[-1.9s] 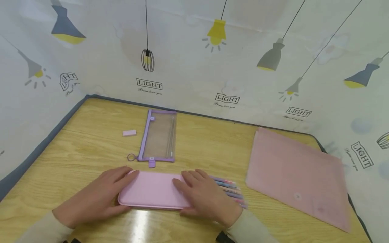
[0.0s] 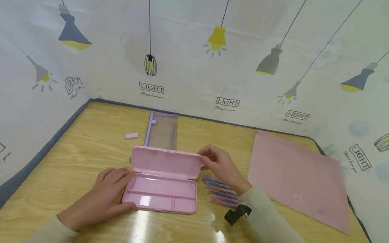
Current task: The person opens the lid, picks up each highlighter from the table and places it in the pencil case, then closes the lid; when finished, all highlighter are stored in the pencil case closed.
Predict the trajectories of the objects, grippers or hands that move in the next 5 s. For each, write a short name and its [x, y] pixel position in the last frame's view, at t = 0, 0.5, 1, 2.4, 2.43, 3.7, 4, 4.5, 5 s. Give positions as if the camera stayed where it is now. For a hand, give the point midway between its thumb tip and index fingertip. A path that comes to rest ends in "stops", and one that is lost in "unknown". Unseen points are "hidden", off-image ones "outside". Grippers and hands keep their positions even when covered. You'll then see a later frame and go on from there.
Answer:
purple highlighter with pink tip: [213, 180] [213, 180] [213, 180] [184, 185] [182, 185] [167, 186] stops
right hand: [198, 155] [200, 153] [222, 174] [199, 185] [197, 186] [216, 179] [223, 180] [223, 182] [217, 183]

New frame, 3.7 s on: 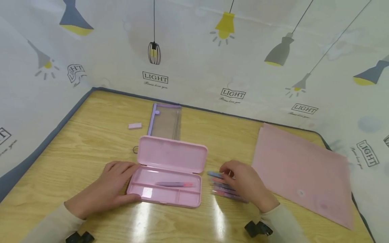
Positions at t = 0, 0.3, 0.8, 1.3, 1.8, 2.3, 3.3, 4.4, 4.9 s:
light blue highlighter: [219, 175] [222, 177] [222, 177] [218, 177] [181, 184] [173, 184] stops
peach orange highlighter: [219, 181] [219, 181] [219, 181] [219, 181] [219, 181] [219, 181] hidden [225, 180] [227, 178]
right hand: [220, 172] [226, 173] [227, 175] [221, 176] [190, 181] [181, 182] [213, 174] [229, 178] [231, 177]

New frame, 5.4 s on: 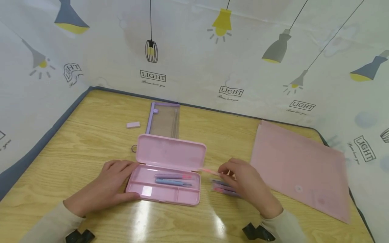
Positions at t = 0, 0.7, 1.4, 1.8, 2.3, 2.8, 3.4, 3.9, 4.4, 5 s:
peach orange highlighter: [215, 173] [177, 177] stops
grey-blue highlighter: [223, 183] [223, 183] [223, 183] [223, 183] [223, 183] [223, 183] [227, 181] [227, 180] [227, 180] [193, 176]
right hand: [218, 173] [185, 175] [184, 174] [192, 174] [214, 175] [231, 180] [232, 181] [232, 180] [231, 179] [202, 175]

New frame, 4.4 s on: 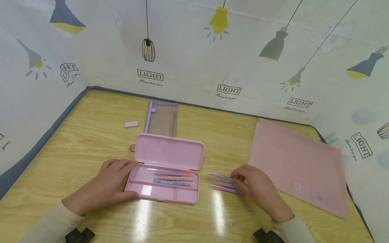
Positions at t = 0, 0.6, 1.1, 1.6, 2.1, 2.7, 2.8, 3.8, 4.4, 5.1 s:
grey-blue highlighter: [225, 178] [191, 175] [173, 178] stops
mauve pink highlighter: [226, 185] [226, 185] [226, 185] [226, 185] [226, 185] hidden hidden [227, 184] [228, 182] [207, 176]
right hand: [230, 177] [201, 174] [183, 175] [181, 175] [190, 174] [210, 174] [215, 175] [233, 182] [233, 181] [214, 175]

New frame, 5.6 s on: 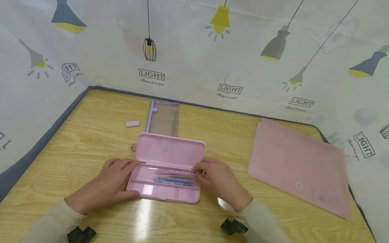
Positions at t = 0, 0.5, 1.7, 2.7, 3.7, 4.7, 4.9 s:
mauve pink highlighter: [182, 172] [174, 172] stops
purple highlighter with pink tip: [236, 191] [236, 191] hidden [229, 188] [219, 181] [174, 173] [173, 172]
right hand: [195, 171] [185, 172] [212, 171] [232, 186] [223, 180] [183, 172] [182, 172]

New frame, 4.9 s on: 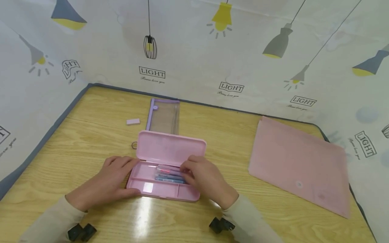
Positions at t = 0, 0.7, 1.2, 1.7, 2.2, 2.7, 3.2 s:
pink hinged pencil case: [167, 169] [167, 169] [167, 169] [167, 169] [167, 171] [165, 179] [165, 180]
left hand: [145, 173] [145, 173] [146, 173] [146, 173] [144, 173] [141, 158] [149, 175]
right hand: [183, 171] [191, 163] [199, 143] [200, 140] [200, 146] [196, 167] [189, 183]

